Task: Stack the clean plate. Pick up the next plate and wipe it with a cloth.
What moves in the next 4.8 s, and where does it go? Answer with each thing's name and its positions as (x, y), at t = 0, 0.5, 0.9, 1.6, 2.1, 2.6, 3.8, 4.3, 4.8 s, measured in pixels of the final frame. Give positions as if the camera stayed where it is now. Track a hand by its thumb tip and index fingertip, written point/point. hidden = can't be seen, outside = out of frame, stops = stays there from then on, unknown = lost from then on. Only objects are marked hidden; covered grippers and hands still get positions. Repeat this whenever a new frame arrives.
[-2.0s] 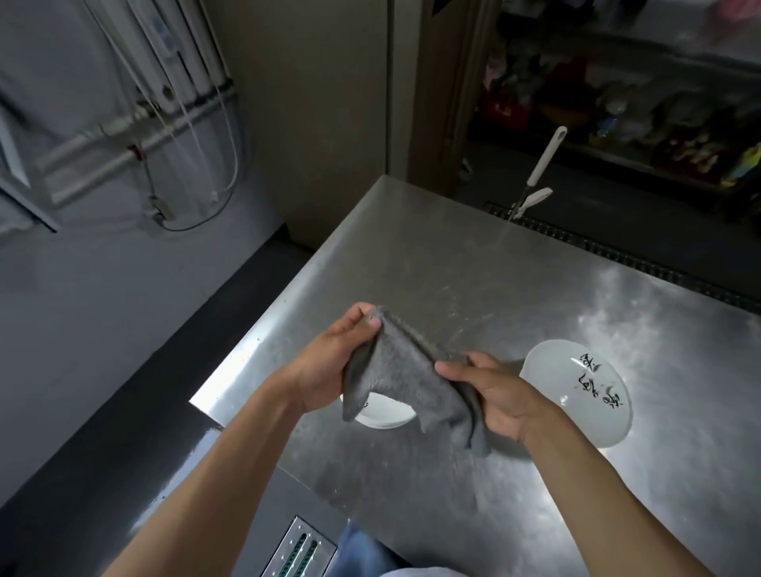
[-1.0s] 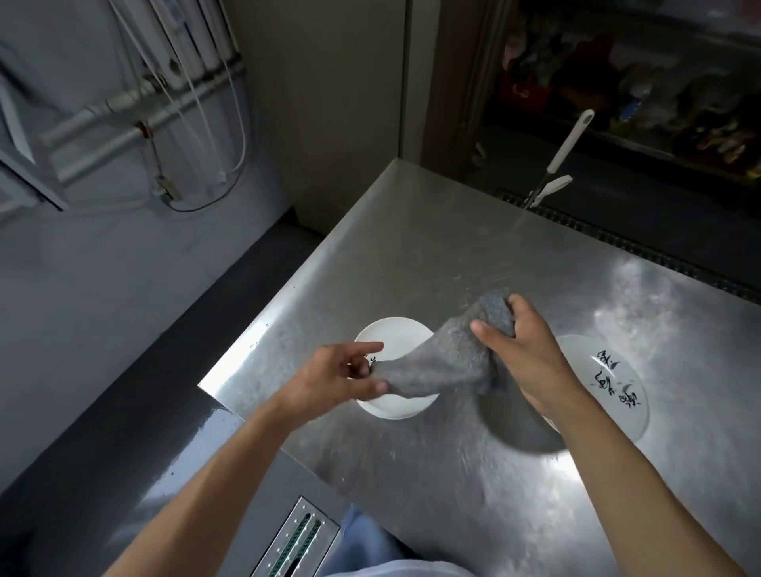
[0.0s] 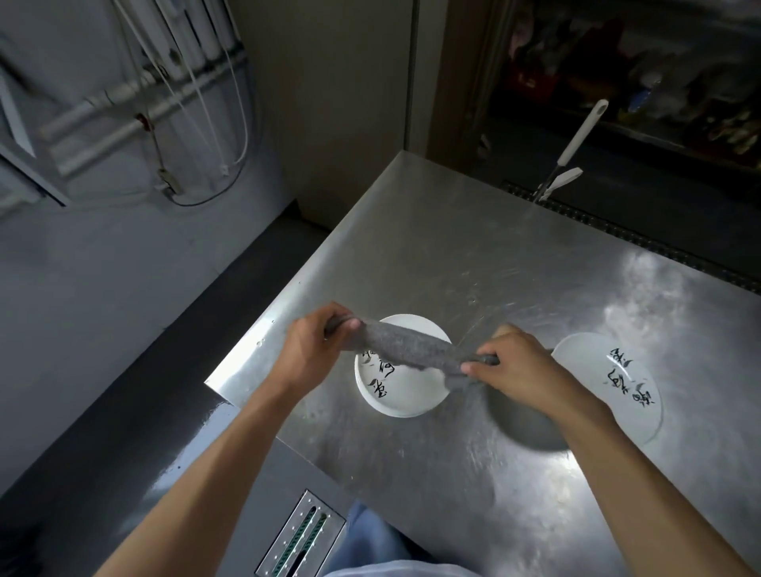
gray cloth: (408, 346) (433, 341) (415, 367) (443, 367) (493, 377) (550, 470) (513, 461) (510, 465) (504, 454)
white plate with calligraphy: (404, 371) (404, 371) (404, 371) (394, 332) (473, 357) (588, 492) (562, 486) (557, 495) (543, 479)
left hand: (353, 322)/(353, 325) (424, 355)/(431, 358) (398, 350)/(394, 345) (365, 360)/(370, 346) (402, 378)/(403, 359) (486, 468)/(496, 444) (494, 501)/(503, 461) (474, 490)/(471, 471) (485, 475)/(487, 483)
right hand: (464, 368)/(487, 380) (420, 338)/(421, 334) (427, 369)/(412, 355) (453, 362)/(452, 360) (498, 381)/(531, 392) (554, 487)/(566, 458) (505, 479)/(501, 450) (486, 499)/(481, 464) (497, 470)/(493, 443)

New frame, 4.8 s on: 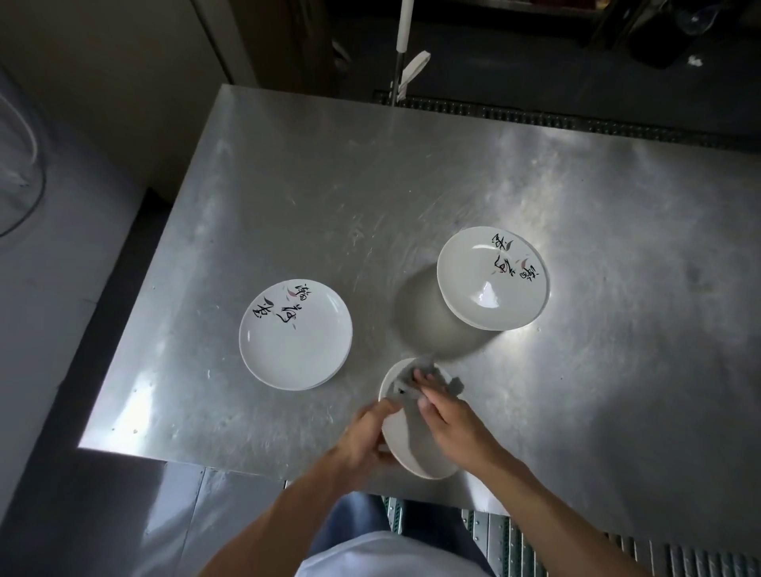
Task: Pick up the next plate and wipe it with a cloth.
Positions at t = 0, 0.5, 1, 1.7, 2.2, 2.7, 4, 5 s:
gray cloth: (422, 378) (406, 389) (427, 381) (437, 386) (419, 384) (430, 400) (442, 381) (440, 387)
white plate with calligraphy: (420, 419) (419, 425) (426, 416) (416, 400) (427, 418) (412, 393) (426, 414) (425, 424)
left hand: (405, 410)/(413, 413) (398, 440)/(404, 399) (399, 426)/(404, 397) (400, 426)/(392, 409) (401, 429)/(411, 394) (397, 426)/(389, 386) (406, 393)/(414, 392) (402, 400)/(407, 393)
right hand: (419, 397)/(411, 372) (407, 415)/(391, 390) (417, 403)/(406, 375) (432, 407)/(421, 387) (415, 410)/(404, 383) (433, 414)/(425, 410) (453, 401)/(445, 366) (447, 405)/(439, 377)

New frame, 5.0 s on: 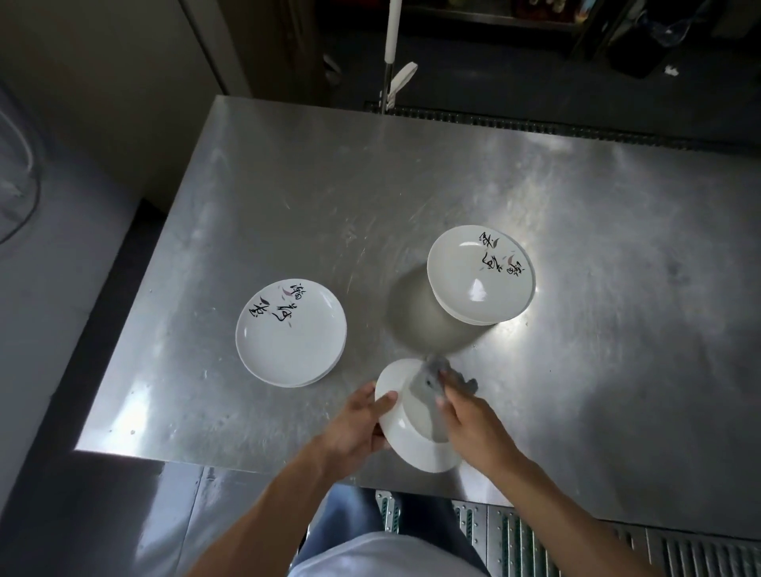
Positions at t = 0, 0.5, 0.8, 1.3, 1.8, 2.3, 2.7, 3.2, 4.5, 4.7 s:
gray cloth: (433, 379) (416, 366) (400, 363) (390, 374) (418, 367) (395, 369) (402, 374) (399, 364) (413, 372) (414, 380)
white plate with calligraphy: (420, 415) (416, 421) (413, 416) (414, 421) (425, 415) (419, 422) (399, 397) (408, 413) (405, 352) (404, 350)
left hand: (397, 392)/(401, 387) (401, 393)/(405, 383) (401, 407)/(399, 390) (402, 413)/(401, 384) (401, 404)/(405, 390) (402, 410)/(401, 390) (398, 394)/(403, 380) (399, 415)/(404, 396) (403, 370)/(411, 355) (409, 365)/(420, 359)
right hand: (440, 396)/(432, 370) (417, 378)/(409, 351) (403, 390)/(392, 362) (399, 398)/(383, 374) (421, 381)/(414, 360) (415, 387)/(405, 361) (412, 391)/(410, 361) (405, 380)/(397, 351) (421, 400)/(415, 361) (434, 401)/(414, 356)

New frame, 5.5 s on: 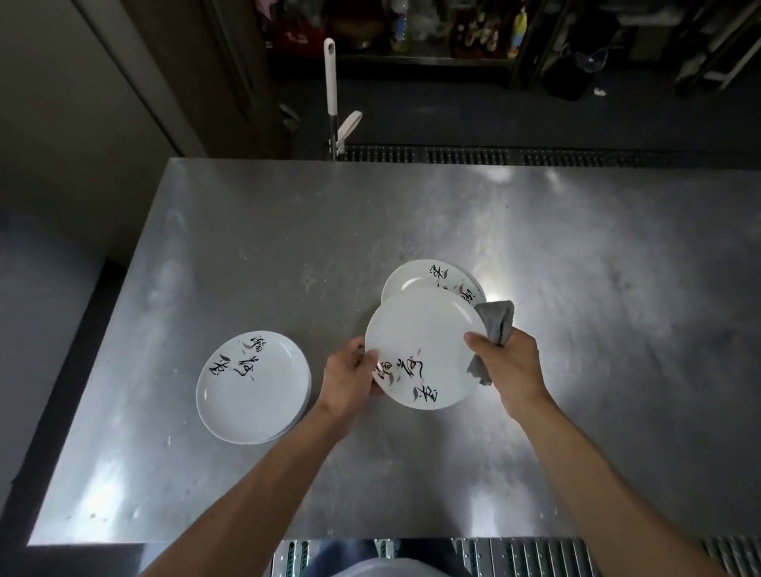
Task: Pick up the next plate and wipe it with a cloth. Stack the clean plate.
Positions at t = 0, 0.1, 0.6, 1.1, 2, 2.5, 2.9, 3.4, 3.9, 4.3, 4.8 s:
gray cloth: (493, 331) (499, 330) (500, 341) (498, 306) (306, 340) (311, 353) (375, 355) (401, 417) (416, 406) (412, 447) (387, 419)
white plate with calligraphy: (424, 349) (429, 326) (431, 306) (436, 306) stops
white plate with calligraphy: (252, 387) (252, 387) (252, 387) (252, 387) (252, 387) (260, 384) (345, 381) (417, 435) (406, 432) (400, 430) (410, 445)
left hand: (372, 354)/(377, 346) (379, 336)/(385, 327) (389, 317)/(394, 304) (390, 322)/(398, 307) (185, 428)/(180, 411) (205, 426)/(203, 415) (304, 400)/(308, 361) (394, 435)/(405, 401) (372, 437)/(389, 403) (363, 443)/(376, 398) (371, 436)/(373, 427)
right hand: (468, 341)/(475, 352) (477, 339)/(486, 346) (500, 335)/(502, 346) (496, 306)/(490, 317) (306, 338)/(307, 357) (307, 354)/(308, 371) (377, 372)/(371, 362) (400, 438)/(398, 406) (410, 432)/(405, 396) (423, 466)/(400, 440) (397, 447)/(379, 407)

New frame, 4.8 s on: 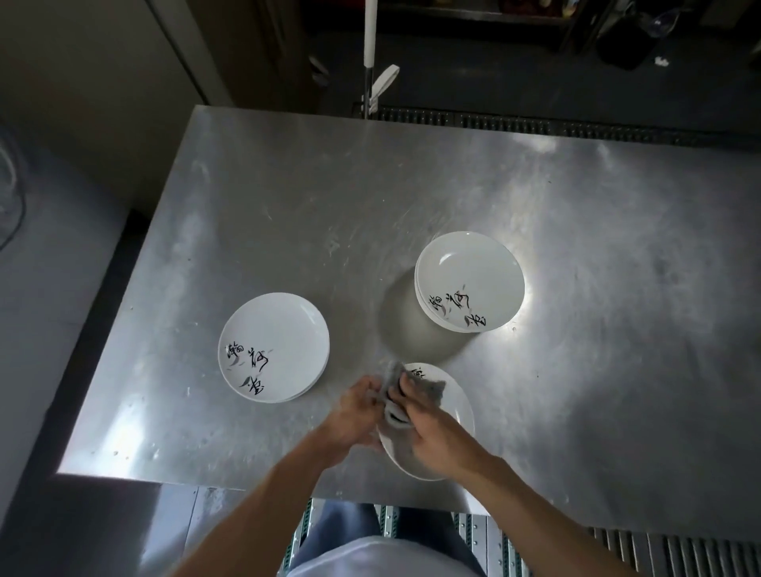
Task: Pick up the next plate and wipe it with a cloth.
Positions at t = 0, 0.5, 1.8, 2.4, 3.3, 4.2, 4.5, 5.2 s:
gray cloth: (404, 393) (427, 377) (402, 381) (390, 398) (429, 386) (417, 404) (449, 355) (401, 390)
white plate with calligraphy: (426, 421) (406, 401) (408, 415) (411, 424) (403, 401) (400, 388) (416, 390) (402, 415)
left hand: (387, 408)/(390, 399) (381, 416)/(386, 385) (392, 420)/(403, 407) (383, 442)/(396, 411) (377, 421)/(391, 398) (382, 393)/(383, 378) (389, 403)/(389, 402) (378, 416)/(389, 412)
right hand: (412, 421)/(396, 380) (430, 405)/(417, 372) (413, 403)/(402, 370) (385, 416)/(363, 401) (437, 415)/(422, 386) (437, 408)/(449, 412) (434, 381)/(457, 368) (393, 412)/(391, 382)

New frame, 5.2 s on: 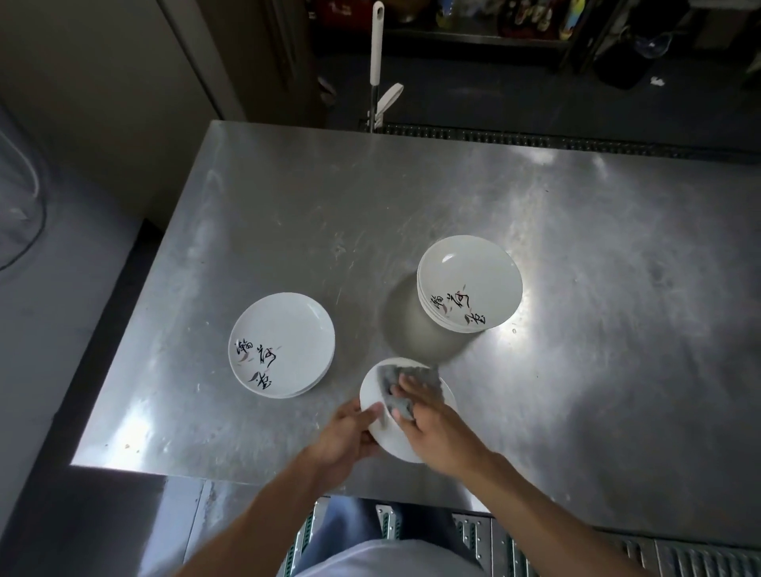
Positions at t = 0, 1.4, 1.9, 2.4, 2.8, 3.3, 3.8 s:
gray cloth: (404, 385) (376, 384) (362, 375) (371, 390) (412, 352) (379, 372) (395, 359)
white plate with calligraphy: (405, 410) (403, 423) (396, 378) (409, 411) (390, 385) (397, 419) (388, 383)
left hand: (381, 410)/(393, 408) (385, 413)/(393, 393) (385, 403)/(387, 386) (394, 416)/(397, 400) (392, 395)/(393, 385) (395, 407)/(395, 388) (387, 382)/(388, 377)
right hand: (396, 406)/(394, 378) (382, 408)/(369, 384) (369, 395)/(347, 373) (381, 408)/(364, 385) (411, 361)/(406, 347) (389, 389)/(377, 368) (392, 377)/(383, 352)

